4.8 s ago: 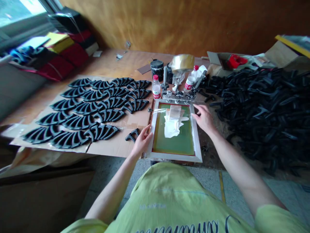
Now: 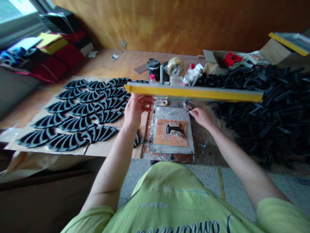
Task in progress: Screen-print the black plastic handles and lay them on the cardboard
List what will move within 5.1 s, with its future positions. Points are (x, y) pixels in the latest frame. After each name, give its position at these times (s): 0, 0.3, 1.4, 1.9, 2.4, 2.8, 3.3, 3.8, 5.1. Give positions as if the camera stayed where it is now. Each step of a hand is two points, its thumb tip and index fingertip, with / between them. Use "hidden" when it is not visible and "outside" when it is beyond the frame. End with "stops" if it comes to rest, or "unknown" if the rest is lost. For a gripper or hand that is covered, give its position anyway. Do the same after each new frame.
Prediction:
screen-printing frame with green mesh: (186, 96) (189, 84) (189, 84) (189, 84) (173, 127) (171, 127) (171, 128) (177, 122) (190, 85)
small ink squeegee: (176, 82) (176, 82) (176, 82) (176, 82) (176, 82) (170, 120) (172, 134) (176, 100) hidden
black plastic handle: (174, 129) (172, 126) (122, 145) (121, 145) (119, 147) (119, 147) (119, 147) (119, 147) hidden
black plastic handle: hidden hidden hidden (174, 127) hidden hidden hidden hidden (121, 152)
left hand: (132, 87)/(147, 93) (160, 117)/(162, 121) (129, 143)/(129, 152) (133, 100)/(137, 101) (145, 123)/(150, 124) (152, 136)/(151, 132) (152, 136)/(151, 133) (142, 115)/(149, 117) (128, 146)/(132, 154)
right hand: (189, 112)/(191, 114) (175, 129)/(178, 129) unknown

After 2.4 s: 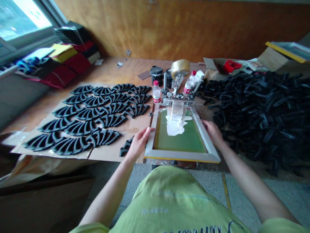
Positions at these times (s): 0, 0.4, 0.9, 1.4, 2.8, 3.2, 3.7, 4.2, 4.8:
screen-printing frame with green mesh: (178, 131) (175, 132) (174, 132) (181, 127) (193, 92) stops
small ink squeegee: (177, 109) (174, 125) (175, 138) (179, 105) hidden hidden hidden hidden hidden
black plastic handle: hidden hidden hidden hidden (124, 156) (125, 157) (119, 151) hidden hidden
black plastic handle: hidden hidden hidden hidden (218, 129) (194, 128) (176, 132) stops
bunch of black plastic handles: (128, 145) (128, 145) (128, 145) (128, 145) (128, 145) (140, 142) (133, 139) (133, 123) (136, 122)
left hand: (150, 128)/(154, 128) (156, 140)/(154, 136) (155, 140)/(154, 137) (148, 119)/(153, 121) (131, 150)/(135, 159) (143, 147)/(136, 145) (142, 142)/(136, 141) (143, 128)/(138, 125) (142, 91)/(152, 93)

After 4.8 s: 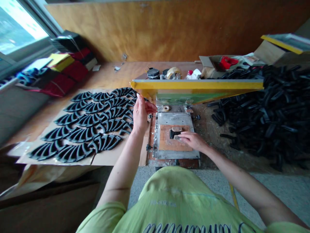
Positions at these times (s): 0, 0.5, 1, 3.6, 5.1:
screen-printing frame with green mesh: (186, 92) (177, 134) (176, 133) (178, 134) (188, 98)
small ink squeegee: hidden (175, 119) (175, 129) (175, 116) hidden
black plastic handle: (176, 134) hidden hidden (143, 145) (143, 145)
left hand: (138, 95)/(149, 96) (158, 137)/(152, 131) (158, 137)/(154, 133) (152, 137)/(153, 134) (138, 98)/(149, 101)
right hand: (181, 139)/(178, 137) (176, 121)/(176, 113) (179, 134)/(177, 136) (198, 121)/(195, 120) (186, 128)/(189, 127)

